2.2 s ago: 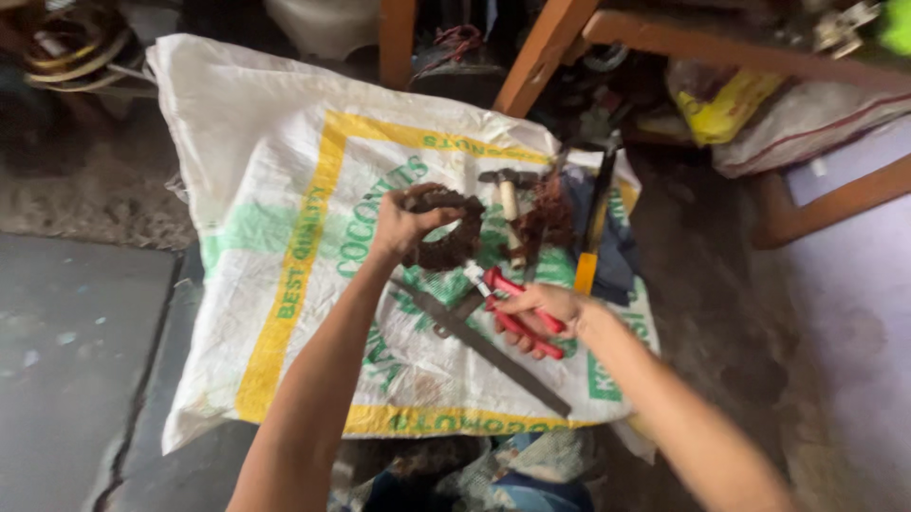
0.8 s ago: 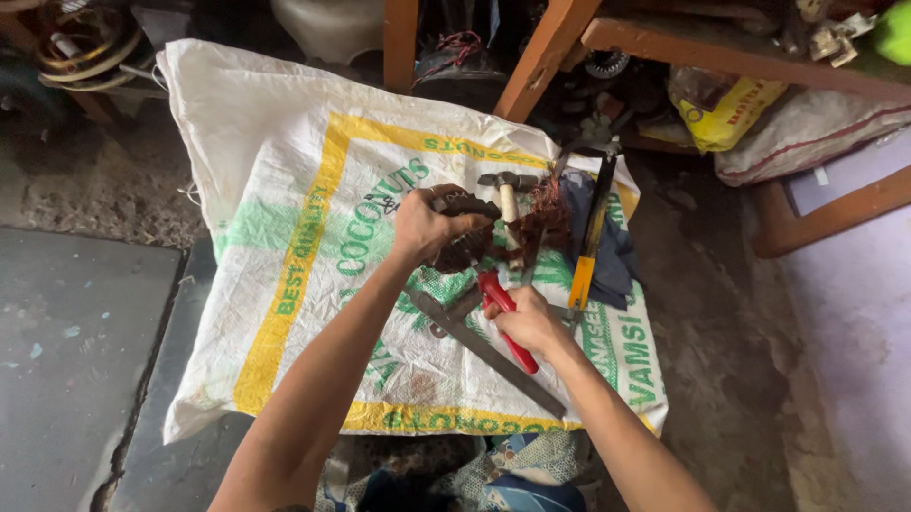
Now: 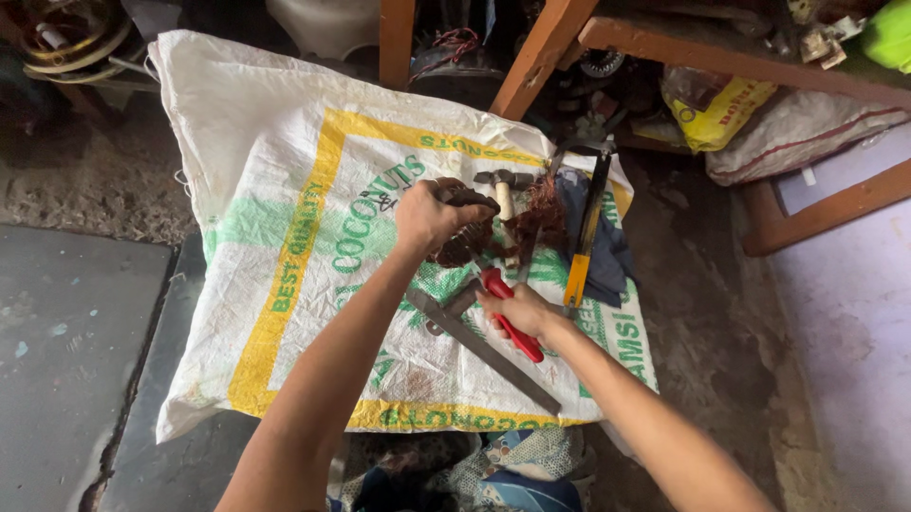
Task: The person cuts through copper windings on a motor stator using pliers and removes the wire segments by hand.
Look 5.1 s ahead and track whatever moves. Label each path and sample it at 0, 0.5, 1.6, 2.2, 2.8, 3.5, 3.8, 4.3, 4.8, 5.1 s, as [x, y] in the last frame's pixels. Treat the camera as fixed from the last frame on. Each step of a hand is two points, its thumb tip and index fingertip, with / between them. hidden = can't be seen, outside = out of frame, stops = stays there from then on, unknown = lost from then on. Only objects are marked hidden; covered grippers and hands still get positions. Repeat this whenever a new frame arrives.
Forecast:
red-handled pliers: [505, 303] [505, 297] [500, 306] [503, 309] [505, 310] [510, 303] [506, 300] [509, 296] [503, 304] [487, 295]
left hand: [485, 215]/[457, 191] [482, 210]/[459, 191] [479, 222]/[459, 192] [482, 222]/[459, 193] [479, 225]/[464, 195] [468, 207]/[444, 190] [465, 201]/[445, 189] [462, 204]/[446, 188] [467, 214]/[450, 188] [469, 210]/[446, 187]
right hand: [476, 294]/[490, 315] [470, 312]/[496, 312] [492, 314]/[477, 312] [480, 312]/[495, 307] [488, 297]/[490, 327] [515, 321]/[524, 315] [510, 317]/[519, 309] [495, 308]/[501, 307] [489, 309]/[483, 321] [494, 320]/[491, 314]

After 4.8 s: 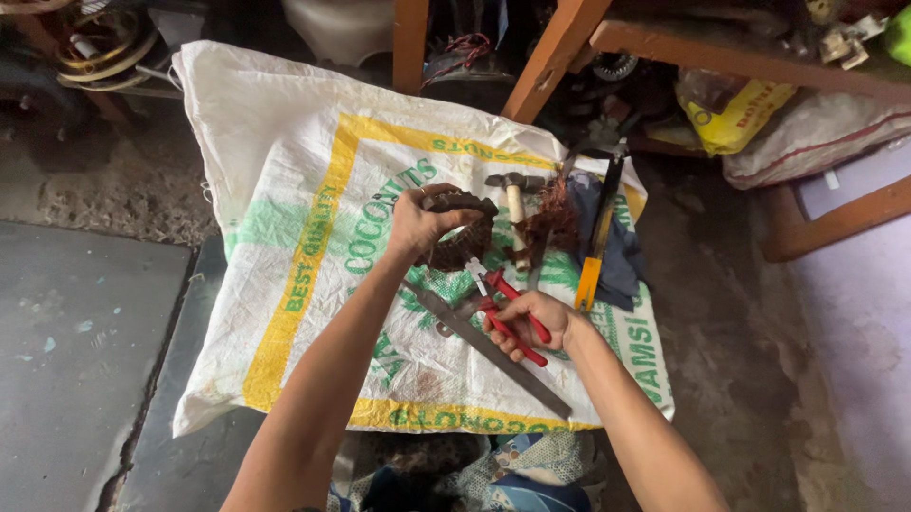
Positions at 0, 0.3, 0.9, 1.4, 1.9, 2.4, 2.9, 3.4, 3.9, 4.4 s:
motor stator with copper windings: [453, 229] [449, 227] [452, 220] [455, 224] [461, 224] [465, 225] stops
red-handled pliers: [508, 307] [492, 299] [523, 312] [515, 308] [518, 306] [521, 304] [521, 301] [529, 288] [526, 298] [521, 305]
left hand: [472, 218]/[455, 192] [473, 214]/[451, 192] [471, 203]/[452, 192] [483, 214]/[459, 193] [494, 218]/[468, 196] [495, 220]/[468, 199] [497, 219]/[464, 203] [498, 225]/[472, 192] stops
right hand: [494, 313]/[488, 325] [500, 324]/[497, 318] [517, 335]/[509, 324] [519, 325]/[508, 318] [525, 322]/[512, 315] [519, 315]/[511, 313] [518, 305]/[513, 308] [519, 287]/[516, 300] [516, 297]/[511, 307] [510, 300]/[506, 306]

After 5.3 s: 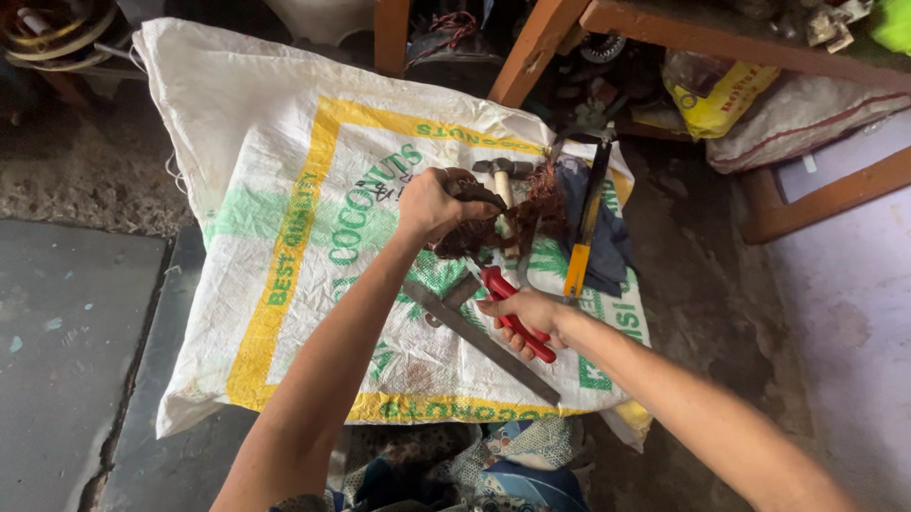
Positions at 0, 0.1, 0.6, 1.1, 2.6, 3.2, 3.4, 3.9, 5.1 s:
motor stator with copper windings: [461, 215] [460, 215] [440, 219] stops
red-handled pliers: [510, 306] [503, 307] [504, 302] [499, 299] [487, 285] [489, 285] [488, 282] [488, 281] [536, 251]
left hand: [490, 212]/[466, 182] [491, 216]/[467, 184] [453, 202]/[439, 180] [444, 196]/[445, 184] [440, 191]/[442, 181] [434, 194]/[437, 182] stops
right hand: [477, 306]/[501, 321] [474, 306]/[497, 321] [486, 313]/[500, 313] [502, 320]/[512, 301] [484, 300]/[496, 289] [487, 292]/[511, 265] [477, 290]/[503, 287] [463, 305]/[504, 292] [524, 263]/[521, 252]

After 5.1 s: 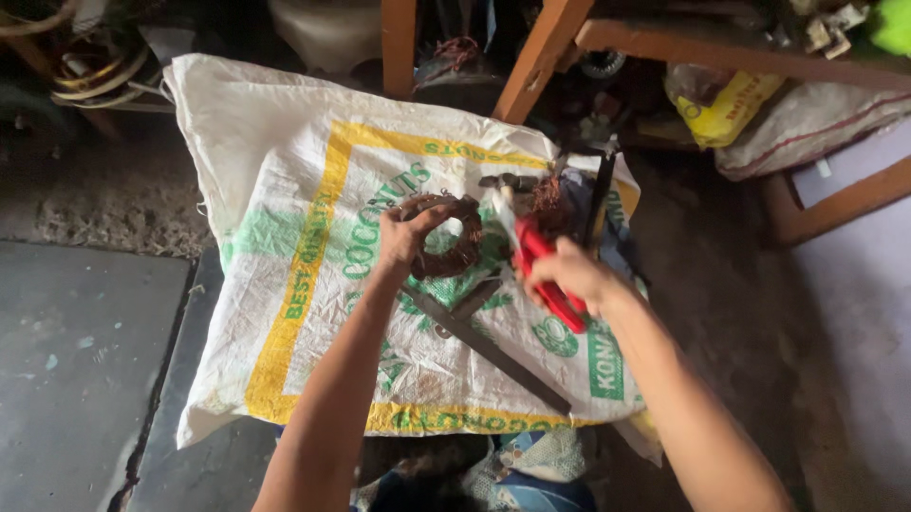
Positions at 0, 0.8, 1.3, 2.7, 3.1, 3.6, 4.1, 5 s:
red-handled pliers: [539, 263] [538, 269] [527, 274] [531, 298] [518, 295] [511, 291] [503, 296] [525, 310]
left hand: [441, 210]/[439, 197] [440, 207]/[438, 200] [436, 206]/[436, 200] [456, 210]/[449, 202] [452, 213]/[447, 203] [455, 221]/[442, 202] [450, 219]/[440, 202] [468, 225]/[453, 203]
right hand: [528, 276]/[525, 265] [550, 309]/[557, 282] [536, 307]/[545, 284] [541, 338]/[548, 317] [530, 333]/[539, 298] [527, 316]/[519, 300] [510, 330]/[519, 317] [527, 321]/[517, 321]

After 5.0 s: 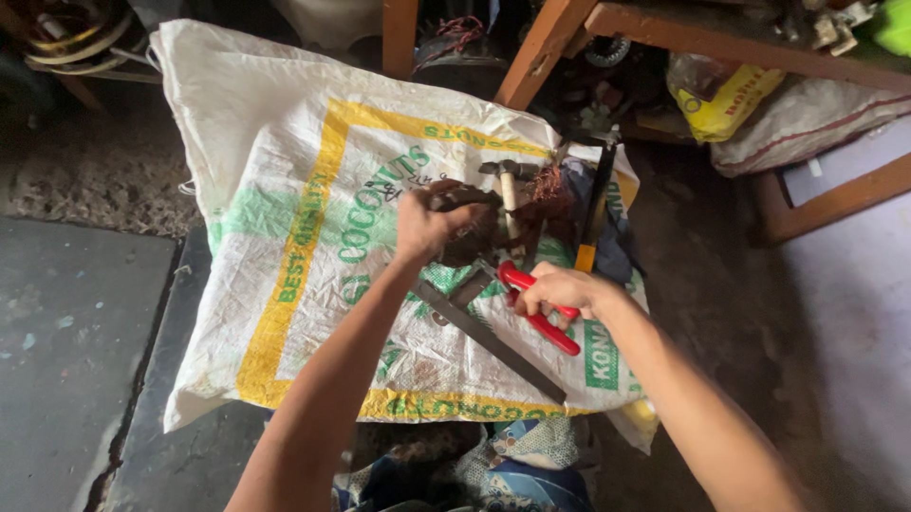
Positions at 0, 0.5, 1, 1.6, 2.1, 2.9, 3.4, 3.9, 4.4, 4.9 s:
motor stator with copper windings: [461, 225] [468, 221] [485, 223] [487, 230] [483, 232] [448, 218] stops
red-handled pliers: [528, 299] [535, 295] [543, 286] [543, 281] [535, 299] [501, 286] [504, 286] [516, 283] [489, 281] [502, 273]
left hand: [475, 211]/[459, 188] [490, 207]/[466, 190] [512, 225]/[489, 190] [512, 232]/[488, 196] [507, 228]/[489, 198] [449, 193]/[448, 183] [443, 194]/[443, 181] [453, 200]/[443, 182] [449, 196]/[448, 182] [446, 191]/[443, 183]
right hand: [530, 309]/[520, 309] [534, 304]/[531, 293] [532, 289]/[531, 298] [525, 274]/[528, 291] [521, 298]/[521, 306] [498, 302]/[510, 288] [520, 317]/[514, 290] [518, 307]/[514, 302] [500, 307]/[506, 295] [504, 292]/[509, 281]

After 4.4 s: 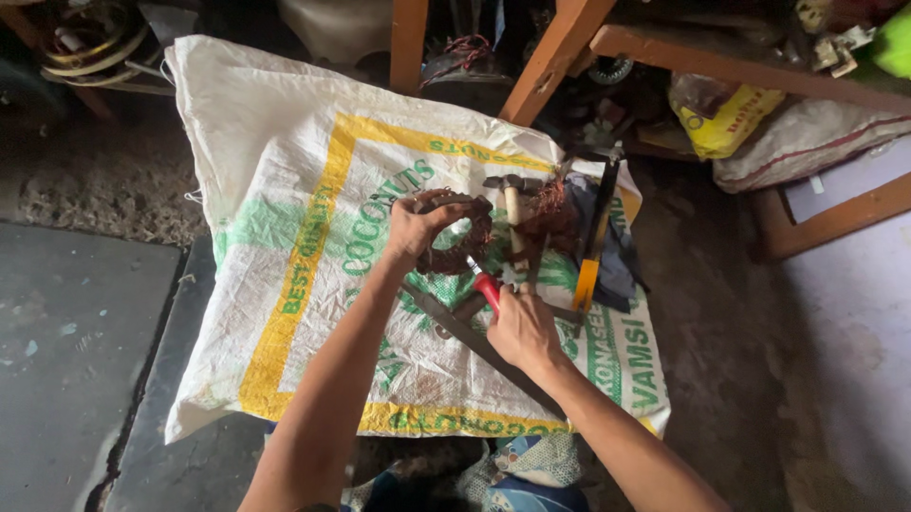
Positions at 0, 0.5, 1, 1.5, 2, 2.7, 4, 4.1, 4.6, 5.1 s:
red-handled pliers: [492, 293] [505, 284] [502, 286] [506, 285] [509, 286] [514, 302] [506, 290] [513, 288] [505, 294] [505, 293]
left hand: [454, 209]/[452, 194] [450, 203]/[448, 195] [450, 205]/[447, 192] [454, 205]/[454, 192] [448, 204]/[446, 189] [454, 208]/[452, 195] [448, 204]/[447, 191] [450, 204]/[440, 188] [480, 218]/[457, 199] [459, 202]/[440, 188]
right hand: [503, 319]/[509, 307] [507, 304]/[512, 292] [484, 307]/[501, 293] [485, 311]/[504, 295] [518, 314]/[524, 284] [535, 329]/[531, 311] [507, 305]/[525, 294] [495, 311]/[524, 304] [494, 321]/[519, 301] [483, 318]/[504, 301]

